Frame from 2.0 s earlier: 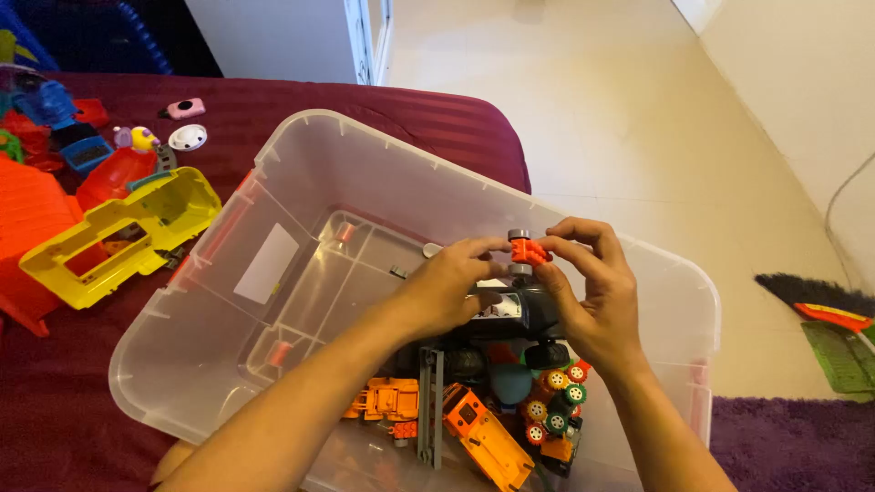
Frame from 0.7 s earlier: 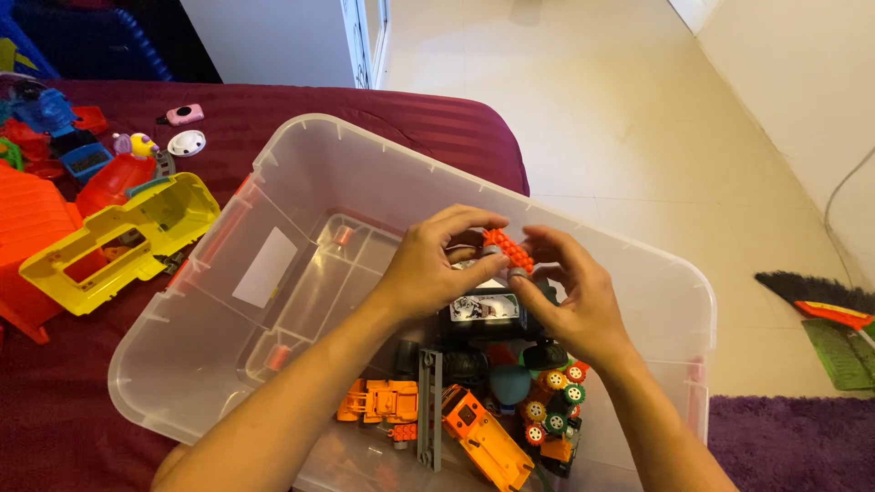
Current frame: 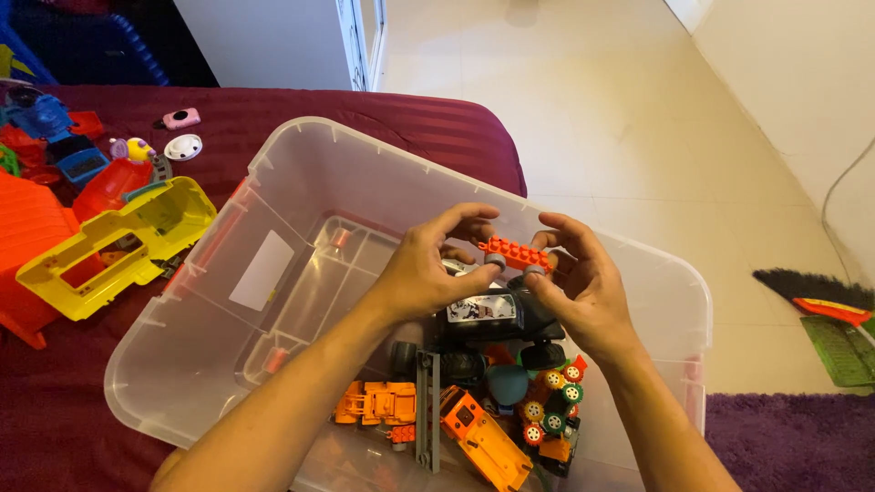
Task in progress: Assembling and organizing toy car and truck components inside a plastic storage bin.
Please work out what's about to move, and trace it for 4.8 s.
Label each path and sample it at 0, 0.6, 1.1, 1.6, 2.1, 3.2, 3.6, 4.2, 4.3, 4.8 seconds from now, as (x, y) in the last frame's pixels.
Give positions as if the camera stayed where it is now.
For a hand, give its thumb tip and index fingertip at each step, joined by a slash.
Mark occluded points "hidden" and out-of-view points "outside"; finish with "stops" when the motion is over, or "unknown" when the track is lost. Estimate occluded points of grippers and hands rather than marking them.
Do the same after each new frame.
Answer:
left hand: (495, 272)/(496, 215) (493, 278)/(494, 216) (492, 272)/(489, 217) (497, 280)/(493, 221) (501, 284)/(495, 227) (504, 278)/(475, 213) (498, 270)/(469, 210) (495, 270)/(467, 212) (502, 276)/(474, 220) (490, 271)/(466, 211)
right hand: (528, 279)/(541, 220) (525, 282)/(534, 223) (527, 278)/(535, 223) (532, 275)/(542, 224) (534, 271)/(543, 227) (543, 271)/(559, 226) (537, 277)/(555, 228) (522, 288)/(534, 235) (537, 276)/(550, 226) (527, 290)/(543, 226)

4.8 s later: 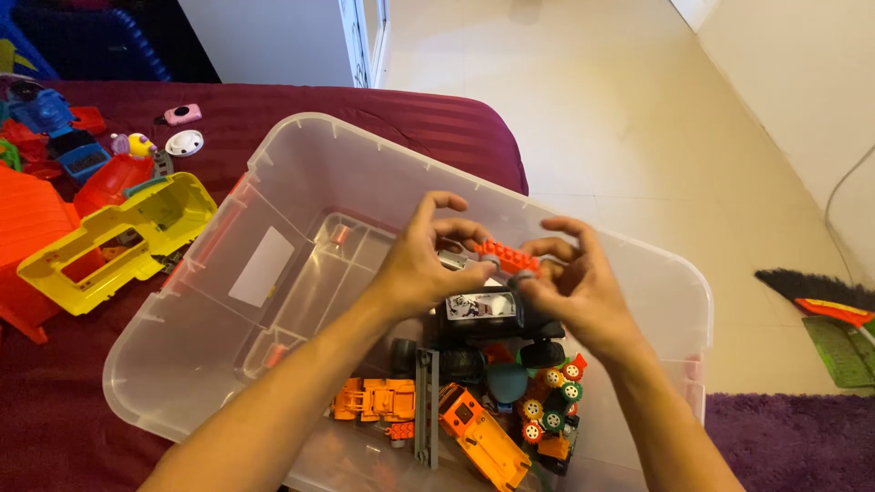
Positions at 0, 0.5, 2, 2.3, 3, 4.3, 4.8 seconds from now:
red building-block car base with grey wheels: (509, 258) (519, 267) (522, 272) (516, 252) (503, 257) (526, 255) (520, 249)
left hand: (489, 269)/(466, 209) (506, 300)/(486, 236) (520, 312)/(497, 243) (497, 269)/(468, 206) (495, 259)/(463, 197) (508, 281)/(476, 216) (498, 268)/(468, 206)
right hand: (527, 288)/(543, 224) (534, 276)/(554, 220) (533, 281)/(563, 214) (531, 283)/(558, 216) (505, 297)/(526, 222) (545, 266)/(576, 207) (539, 268)/(570, 207)

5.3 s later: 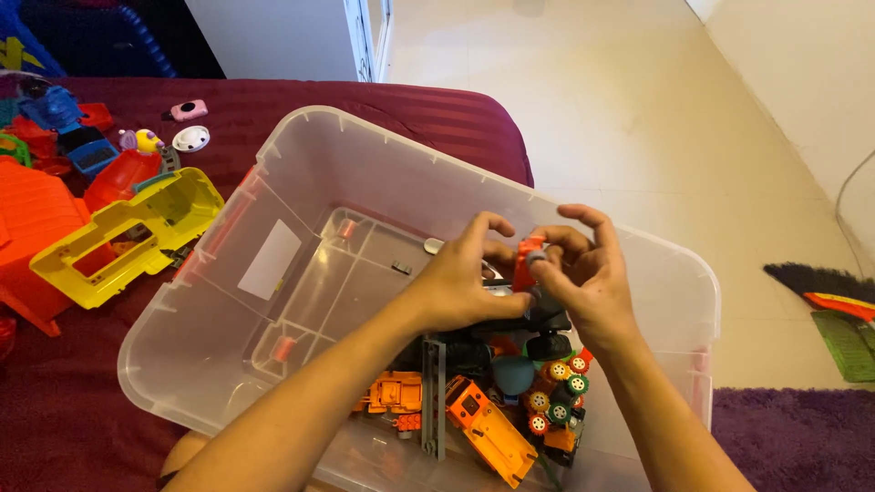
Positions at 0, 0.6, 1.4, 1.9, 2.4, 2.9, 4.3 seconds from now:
red building-block car base with grey wheels: (528, 262) (518, 247) (534, 242) (533, 245) (500, 283) (500, 293) hidden
left hand: (527, 305)/(510, 234) (510, 264)/(506, 207) (485, 255)/(466, 218) (447, 249)/(450, 212) (474, 288)/(490, 262) (475, 346)/(470, 281) (447, 275)/(463, 238)
right hand: (537, 265)/(562, 210) (513, 274)/(503, 255) (540, 257)/(537, 240) (536, 259)/(536, 240) (508, 298)/(504, 275) (498, 309)/(500, 276) (457, 303)/(448, 287)

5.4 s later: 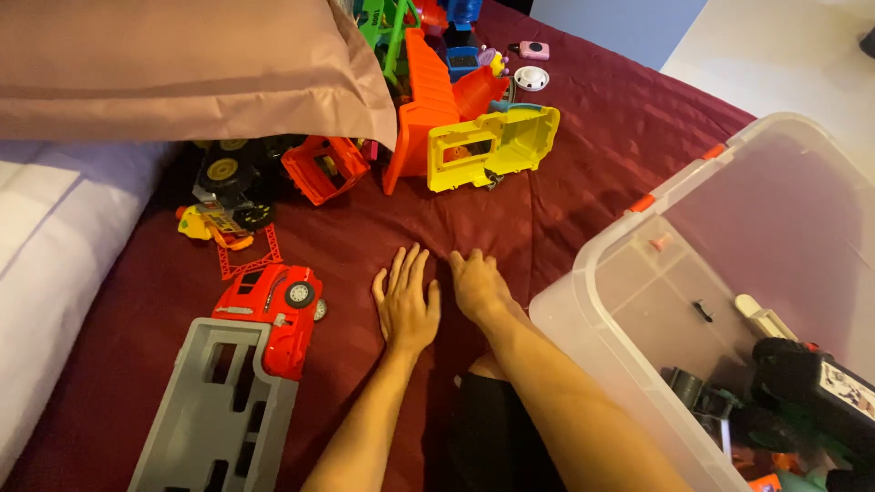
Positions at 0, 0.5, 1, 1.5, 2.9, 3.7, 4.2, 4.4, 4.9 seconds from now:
small black toy car: hidden (549, 322) outside outside outside outside outside outside outside
left hand: (435, 286)/(421, 250) (465, 247)/(477, 236) outside outside outside outside outside stops
right hand: (463, 281)/(460, 259) (555, 339)/(544, 312) outside outside outside outside outside outside outside

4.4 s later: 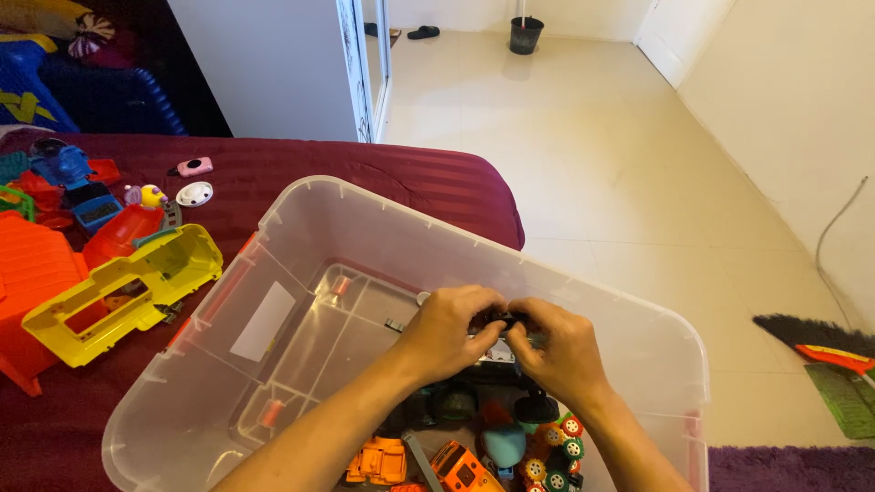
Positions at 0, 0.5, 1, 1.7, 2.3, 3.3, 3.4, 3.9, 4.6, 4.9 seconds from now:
small black toy car: (502, 318) (500, 321) (501, 320) (500, 313) (499, 313) (501, 314) (500, 306) (500, 299) (499, 306) (498, 309)
left hand: (501, 326)/(502, 309) (501, 328)/(501, 310) (501, 327)/(501, 312) (500, 319)/(499, 250) (503, 317)/(499, 295) (504, 320)/(500, 307) (498, 309)/(502, 295) (485, 292)/(495, 277) (482, 296)/(489, 285) (483, 302)/(488, 289)
right hand: (516, 322)/(513, 306) (514, 323)/(510, 307) (514, 324)/(508, 309) (517, 320)/(532, 295) (514, 323)/(517, 284) (515, 321)/(520, 303) (514, 317)/(516, 296) (512, 312)/(517, 298) (514, 313)/(514, 302) (510, 317)/(513, 305)

